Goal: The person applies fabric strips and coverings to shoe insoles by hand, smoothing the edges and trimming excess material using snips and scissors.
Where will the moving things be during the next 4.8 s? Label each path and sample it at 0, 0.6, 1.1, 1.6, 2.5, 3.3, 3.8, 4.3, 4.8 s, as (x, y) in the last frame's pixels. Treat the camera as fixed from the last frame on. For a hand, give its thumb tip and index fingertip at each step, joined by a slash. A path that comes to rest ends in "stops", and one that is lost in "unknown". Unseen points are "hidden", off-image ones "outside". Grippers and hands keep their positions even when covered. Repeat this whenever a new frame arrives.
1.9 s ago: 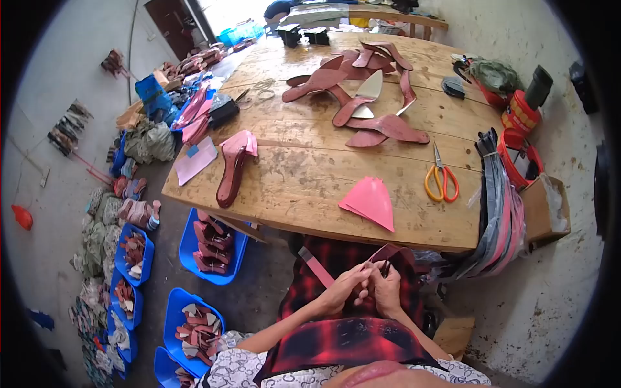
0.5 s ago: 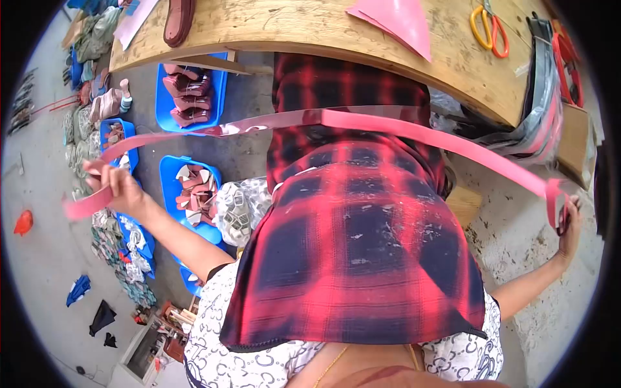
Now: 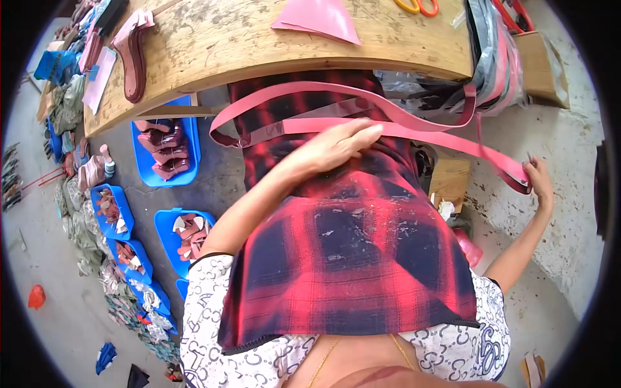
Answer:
long pink and maroon fabric strip: (437, 139) (324, 125) (497, 117) hidden hidden outside (435, 8) outside (412, 17)
long pink and maroon fabric strip: (272, 94) (258, 128) (281, 103) (294, 80) stops
small black thread snips: (531, 163) (568, 155) hidden hidden hidden hidden hidden (465, 8) (460, 2)
left hand: (374, 135)/(370, 128) (263, 149)/(255, 150) (303, 152)/(285, 147) (401, 141)/(405, 131) (373, 4)/outside unknown
right hand: (527, 161)/(527, 165) (353, 119)/(361, 117) (591, 135)/(588, 145) unknown

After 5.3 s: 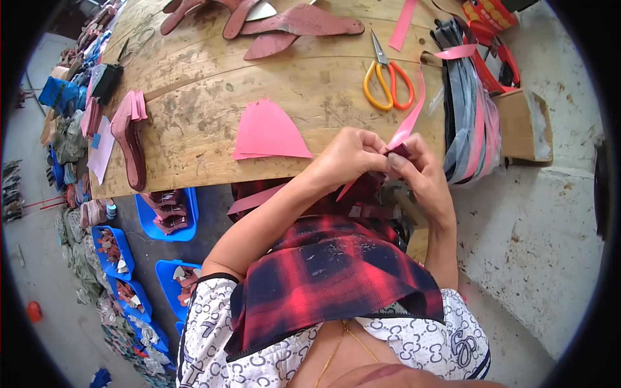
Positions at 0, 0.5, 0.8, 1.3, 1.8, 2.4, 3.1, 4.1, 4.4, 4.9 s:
long pink and maroon fabric strip: (406, 131) (389, 141) (391, 136) (383, 142) (403, 136) (406, 141) (404, 165) (416, 130) (420, 126) (409, 113)
small black thread snips: (419, 118) (415, 110) (430, 93) (417, 104) (352, 152) (356, 178) hidden (369, 110) (373, 113) (374, 133)
reddish insole with white pointed toe: (240, 16) (240, 16) outside outside (306, 122) (325, 131) (311, 141) (320, 135) (323, 122) (314, 173)
left hand: (392, 162)/(389, 157) (370, 31)/(374, 28) outside outside (297, 112)/(316, 111) (318, 123)/(331, 120) (304, 131)/(325, 123) (321, 135)/(311, 130) (326, 127)/(310, 109) (294, 214)/(292, 145)
right hand: (398, 155)/(399, 152) (421, 81)/(413, 75) (413, 79)/(407, 88) (400, 96)/(387, 101) (328, 151)/(322, 142) (346, 167)/(350, 154) (426, 115)/(407, 119) (346, 100)/(342, 104) (351, 98)/(355, 102) (406, 75)/(412, 81)

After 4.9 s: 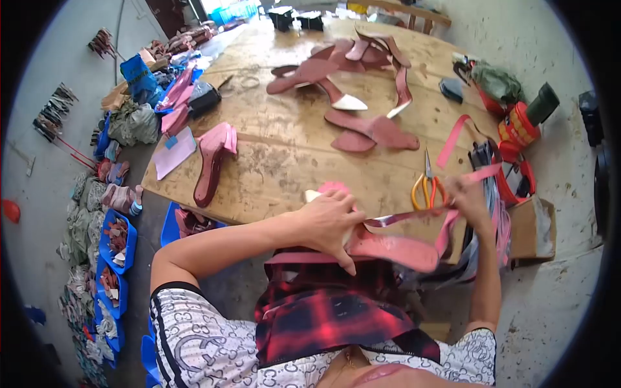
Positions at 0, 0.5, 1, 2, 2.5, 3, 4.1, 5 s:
long pink and maroon fabric strip: (441, 211) (418, 218) (413, 242) (412, 224) (408, 226) (409, 227) (420, 218) (433, 210)
small black thread snips: (417, 222) (415, 237) (427, 251) (426, 232) hidden hidden (436, 225) (428, 235)
reddish insole with white pointed toe: (369, 242) (377, 232) (378, 273) (367, 266) (369, 281) (370, 283) (336, 257) (372, 230)
left hand: (349, 266)/(362, 218) (362, 285)/(369, 250) (343, 298)/(367, 258) (368, 291)/(377, 264) (365, 278)/(357, 282) (354, 281)/(348, 279) (360, 288)/(370, 234) (389, 169)/(387, 156)
right hand: (444, 187)/(447, 191) (403, 226)/(396, 226) (413, 249)/(407, 247) (408, 224)/(401, 228) (414, 227)/(405, 237) (414, 228)/(402, 239) (435, 200)/(421, 205) (411, 212)/(402, 203)

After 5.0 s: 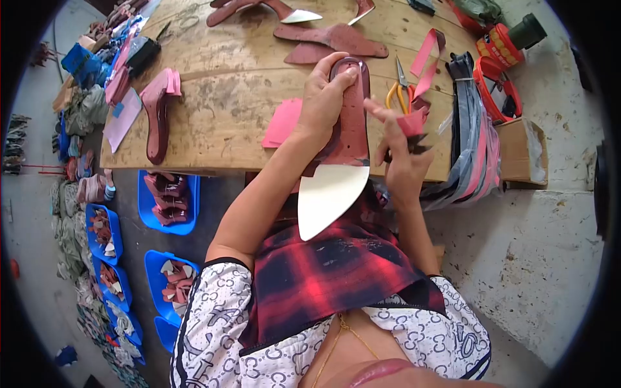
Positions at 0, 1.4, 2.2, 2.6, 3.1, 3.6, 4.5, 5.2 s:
long pink and maroon fabric strip: (415, 118) (419, 133) (377, 115) (388, 129) (421, 81) stops
small black thread snips: (415, 145) (458, 132) (397, 181) hidden hidden hidden hidden (315, 93)
reddish insole with white pointed toe: (343, 145) (405, 171) (364, 159) (362, 183) (358, 163) (330, 186) (274, 110) (297, 145)
left hand: (354, 71)/(350, 58) (382, 191)/(399, 145) (345, 190)/(366, 134) (339, 214)/(369, 160) (349, 172)/(346, 147) (313, 190)/(316, 180) (277, 98)/(289, 97) (268, 118)/(295, 119)
right hand: (390, 117)/(377, 107) (436, 120)/(436, 127) (398, 133)/(378, 134) (383, 151)/(373, 147) (381, 155)/(376, 144) (355, 152)/(345, 148) (315, 148)/(315, 145) (297, 103)/(293, 116)

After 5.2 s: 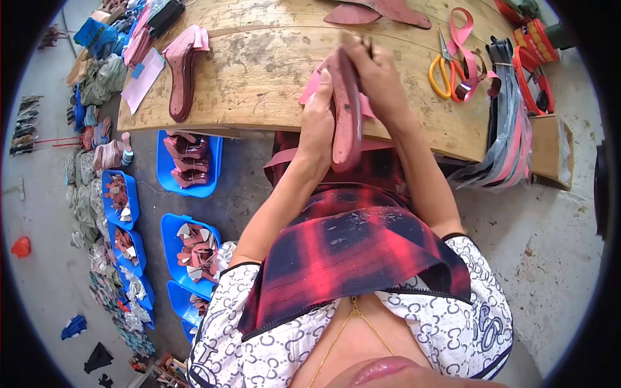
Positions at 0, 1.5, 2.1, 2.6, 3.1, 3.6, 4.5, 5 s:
small black thread snips: (369, 48) (353, 104) (359, 87) (358, 89) (460, 29) (418, 101) (414, 101) (402, 100)
reddish insole with white pointed toe: (345, 102) (273, 101) (300, 109) (329, 135) (320, 139) (349, 120) (356, 129) (353, 134)
pink triangular toe covering: (315, 87) (315, 87) (331, 78) (327, 81) (427, 26) (362, 104) (389, 108) (381, 120)
left hand: (315, 70)/(343, 75) (254, 101)/(286, 91) (288, 109)/(308, 97) (348, 154)/(340, 136) (340, 142)/(338, 120) (349, 119)/(353, 116) (353, 134)/(360, 126) (360, 128)/(354, 103)
right hand: (349, 56)/(342, 71) (355, 106)/(344, 89) (345, 92)/(346, 89) (346, 96)/(348, 90) (429, 32)/(427, 24) (397, 87)/(390, 95) (404, 85)/(384, 91) (385, 95)/(387, 113)

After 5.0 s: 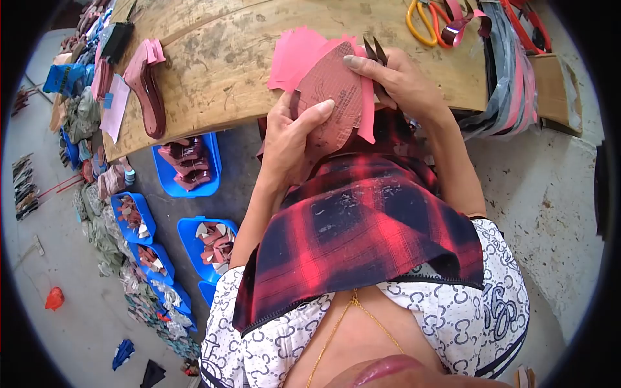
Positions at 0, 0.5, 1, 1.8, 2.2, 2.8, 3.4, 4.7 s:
long pink and maroon fabric strip: (460, 19) (460, 19) (451, 0) (494, 14) (569, 84) (529, 103) (458, 25) (473, 37)
small black thread snips: (376, 60) (394, 56) (459, 36) hidden hidden hidden hidden (429, 28)
reddish insole with white pointed toe: (328, 112) (301, 98) (130, 86) (140, 86) stops
pink triangular toe covering: (357, 87) (319, 79) (138, 57) (151, 54) stops
left hand: (332, 104)/(322, 75) (309, 137)/(277, 120) (145, 89)/(129, 95) (414, 6)/outside (538, 74)/(536, 64) outside outside outside
right hand: (353, 59)/(362, 79) (385, 52)/(379, 61) (481, 3)/(480, 14) unknown

